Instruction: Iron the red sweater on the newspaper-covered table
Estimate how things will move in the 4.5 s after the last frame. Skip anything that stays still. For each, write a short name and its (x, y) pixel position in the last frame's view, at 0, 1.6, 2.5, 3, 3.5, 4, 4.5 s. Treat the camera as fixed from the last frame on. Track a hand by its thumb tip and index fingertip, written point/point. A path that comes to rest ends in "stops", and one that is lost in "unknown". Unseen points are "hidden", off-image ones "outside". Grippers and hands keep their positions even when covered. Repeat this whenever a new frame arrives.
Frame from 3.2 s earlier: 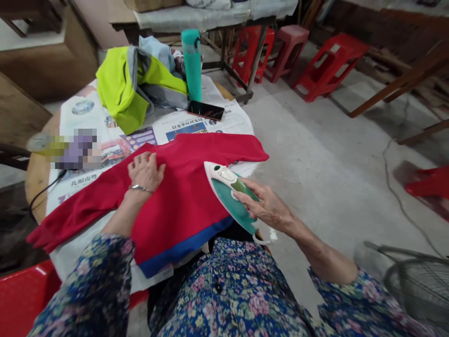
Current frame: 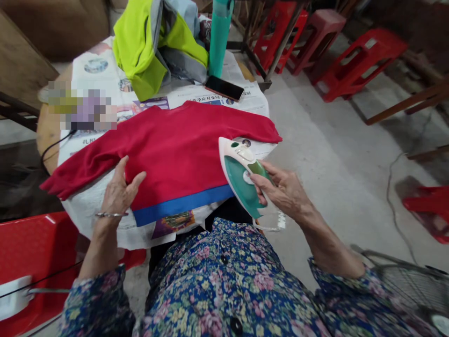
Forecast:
white and teal iron: (244, 175) (242, 177) (206, 165) (174, 163) (178, 167) (179, 141) (162, 142)
left hand: (140, 175)/(126, 158) (148, 190)/(145, 186) (182, 175)/(188, 172) (178, 149)/(175, 146) (178, 148)/(162, 135) (187, 126)/(177, 108) (164, 126)/(160, 114)
right hand: (245, 175)/(238, 169) (238, 164)/(242, 171) (198, 146)/(202, 156) (174, 133)/(164, 154) (192, 149)/(184, 142) (198, 149)/(193, 144) (200, 149)/(195, 146)

